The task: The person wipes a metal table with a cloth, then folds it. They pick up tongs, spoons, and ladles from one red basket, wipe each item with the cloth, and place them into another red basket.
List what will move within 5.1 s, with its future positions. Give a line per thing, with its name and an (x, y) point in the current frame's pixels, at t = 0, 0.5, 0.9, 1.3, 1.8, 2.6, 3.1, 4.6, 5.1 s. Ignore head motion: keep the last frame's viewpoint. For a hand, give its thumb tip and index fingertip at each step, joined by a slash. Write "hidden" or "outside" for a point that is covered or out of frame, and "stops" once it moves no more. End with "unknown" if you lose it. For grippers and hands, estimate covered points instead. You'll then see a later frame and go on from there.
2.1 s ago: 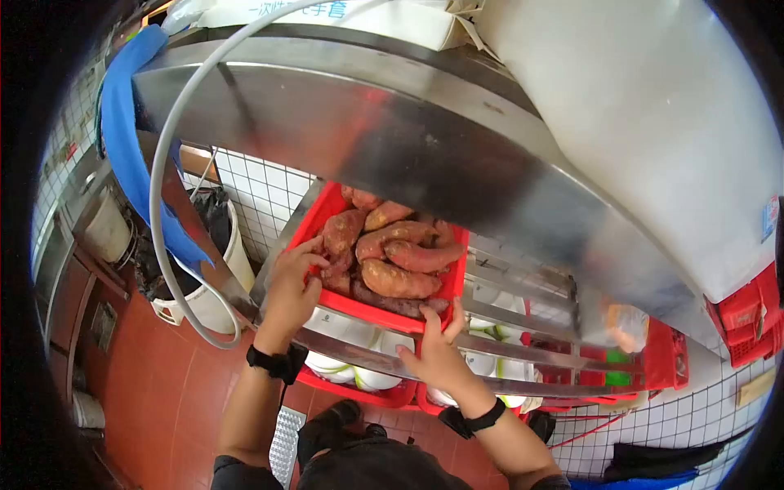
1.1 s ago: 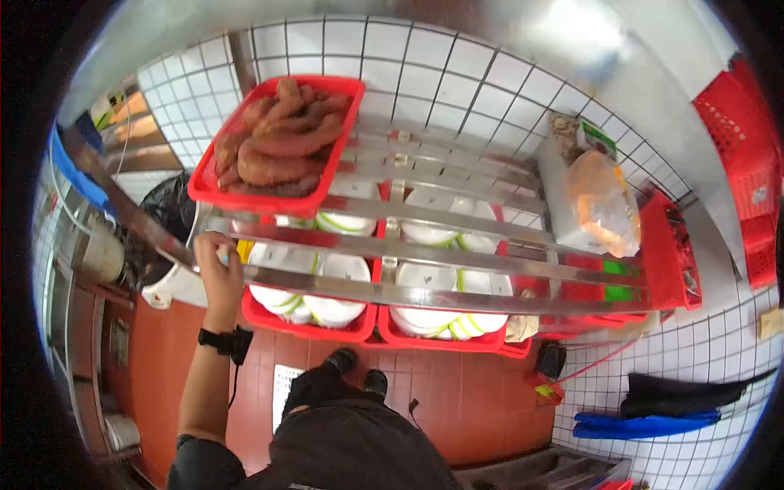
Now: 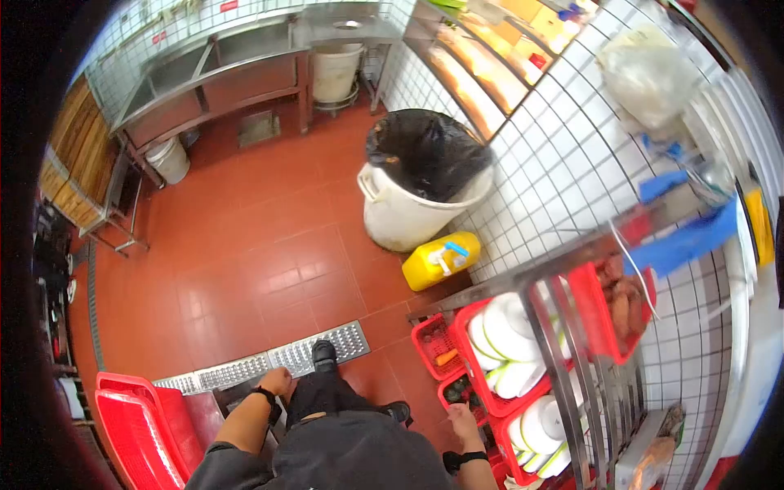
left hand: (291, 379)/(288, 379) (261, 366)/(262, 369) (256, 388)/(261, 392) (276, 384)/(282, 388) (238, 361)/(243, 359) (180, 324)/(186, 323) (146, 346)/(151, 344) outside outside
right hand: (451, 411)/(449, 410) (437, 399)/(438, 402) (402, 276)/(405, 283) (297, 185)/(300, 188) (201, 196)/(216, 196) (124, 217)/(128, 213) (83, 264)/(87, 260) unknown

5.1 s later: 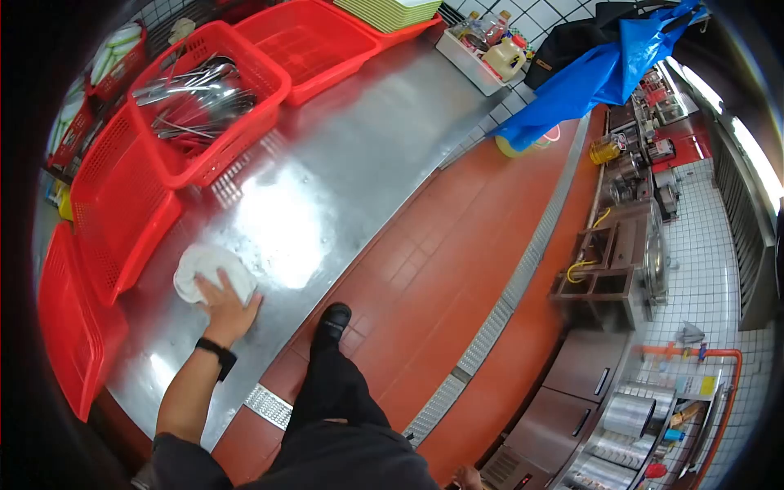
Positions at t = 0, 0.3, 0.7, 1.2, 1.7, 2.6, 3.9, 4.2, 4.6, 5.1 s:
white cloth: (213, 273) (271, 194) (267, 215) (291, 306) (482, 208) (320, 246) (301, 234) (301, 234) (303, 240) (299, 234)
left hand: (263, 298)/(222, 267) (313, 221)/(275, 189) (310, 239)/(284, 214) (351, 335)/(322, 333) (514, 209)/(504, 203) (286, 301)/(275, 268) (288, 284)/(278, 291) (297, 285)/(282, 288) (307, 305)/(291, 301) (298, 310)/(295, 310)
right hand: (469, 421)/(468, 418) (463, 380)/(460, 383) (494, 310)/(490, 314) (501, 223)/(497, 226) (482, 187)/(465, 179) (340, 252)/(328, 253) (382, 191)/(376, 180) (367, 224)/(352, 205) (343, 261)/(327, 250) (358, 221)/(357, 211)

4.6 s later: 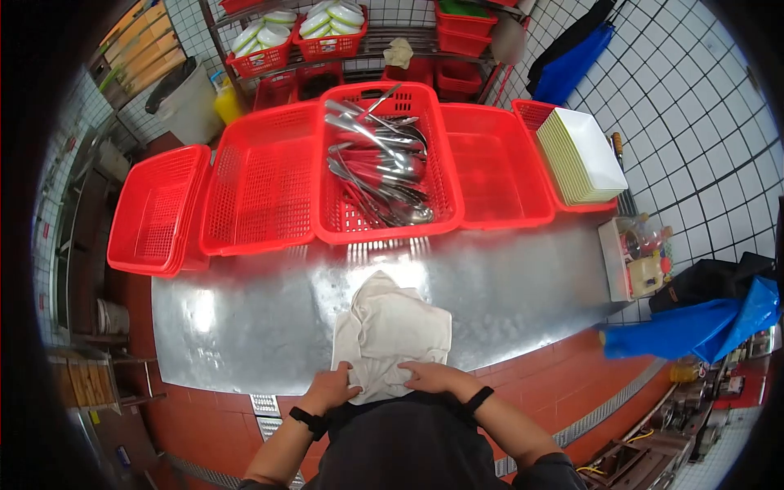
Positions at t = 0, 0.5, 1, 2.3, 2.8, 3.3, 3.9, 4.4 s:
white cloth: (391, 338) (390, 341) (401, 341) (485, 393) (484, 379) (451, 337) (407, 355) (417, 321)
left hand: (358, 388)/(349, 374) (348, 389)/(346, 383) (367, 370)/(358, 371) (390, 385)/(391, 377) (371, 354)/(372, 355) (268, 309)/(280, 304) (320, 388)/(322, 386) (366, 333)/(355, 311)
right hand: (407, 382)/(402, 362) (436, 380)/(442, 371) (487, 394)/(483, 385) (599, 422)/(608, 404) (602, 402)/(611, 394) (626, 359)/(635, 345) (520, 395)/(519, 391) (476, 339)/(483, 324)

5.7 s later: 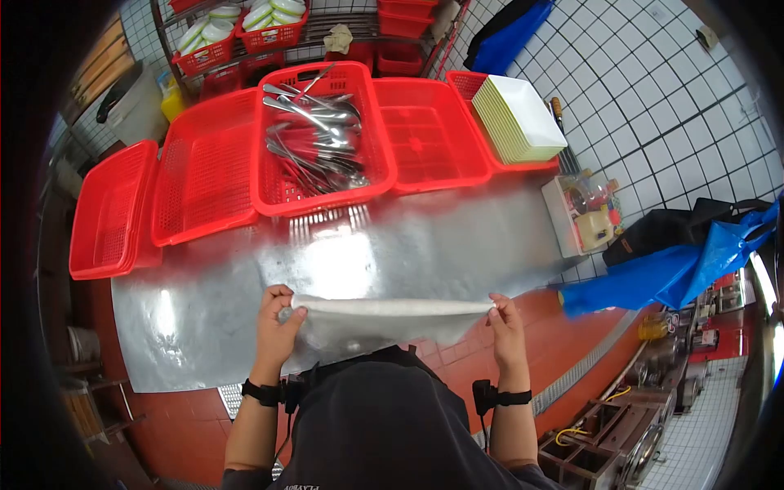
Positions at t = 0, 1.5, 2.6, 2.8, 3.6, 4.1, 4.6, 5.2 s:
white cloth: (390, 317) (395, 320) (373, 333) (368, 324) (355, 311) (364, 310) (322, 311) (343, 302)
left hand: (304, 314)/(298, 309) (305, 315)/(300, 312) (294, 333)/(289, 330) (281, 324)/(276, 321) (285, 348)/(279, 340) (338, 331)/(332, 302) (296, 301)/(325, 292) (338, 329)/(325, 294)
right hand: (488, 312)/(487, 309) (491, 323)/(487, 322) (459, 337)/(459, 331) (461, 330)/(463, 323) (437, 349)/(437, 343) (417, 328)/(433, 321) (340, 338)/(333, 315) (371, 325)/(355, 302)

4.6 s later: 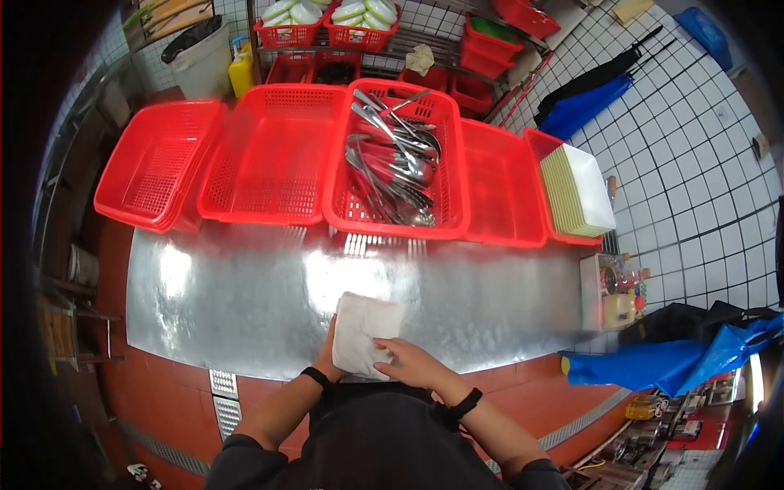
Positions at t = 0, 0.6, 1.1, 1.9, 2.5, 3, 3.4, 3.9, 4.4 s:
white cloth: (368, 336) (387, 331) (523, 333) (526, 324) (515, 336) (486, 352) (463, 349) (478, 335) (499, 319)
empty red perforated basket: (272, 156) (272, 156) (272, 156) (272, 156) (262, 198) (240, 319) (249, 321) (314, 337) (377, 317)
left hand: (338, 316)/(367, 315) (373, 354)/(369, 317) (340, 252)/(326, 219) (403, 274)/(405, 249) (299, 299)/(286, 277) (232, 416)/(219, 401) (193, 388)/(172, 367) (228, 371)/(212, 340) (347, 190)/(353, 173)
right hand: (380, 366)/(376, 341) (405, 357)/(396, 332) (540, 350)/(548, 341) (522, 327)/(542, 313) (507, 353)/(517, 342) (480, 366)/(491, 358) (433, 369)/(451, 351) (451, 365)/(467, 343) (463, 359)/(473, 333)

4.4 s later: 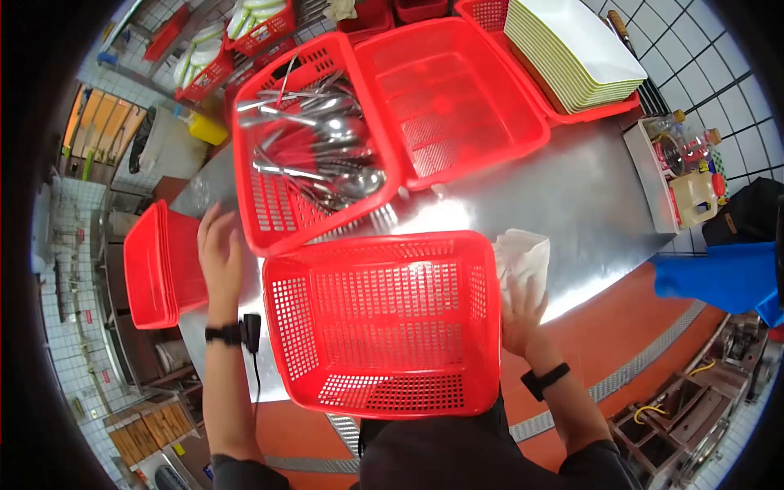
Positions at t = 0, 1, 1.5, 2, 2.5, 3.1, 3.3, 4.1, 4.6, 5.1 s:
red basket of metal utensils: (315, 145) (302, 149) (263, 168) stops
left hand: (235, 234)/(229, 215) (285, 199)/(281, 167) (273, 218)/(258, 192) (248, 212)/(250, 206) (239, 228)/(238, 217) outside/(191, 471) outside (161, 357)/(129, 329) (245, 228)/(245, 208) (250, 219)/(248, 195)
right hand: (491, 326)/(495, 290) (485, 323)/(491, 288) (485, 317)/(494, 279) (490, 324)/(500, 278) (489, 321)/(502, 280) (479, 310)/(501, 272) (475, 310)/(498, 273) (468, 315)/(492, 278) stops

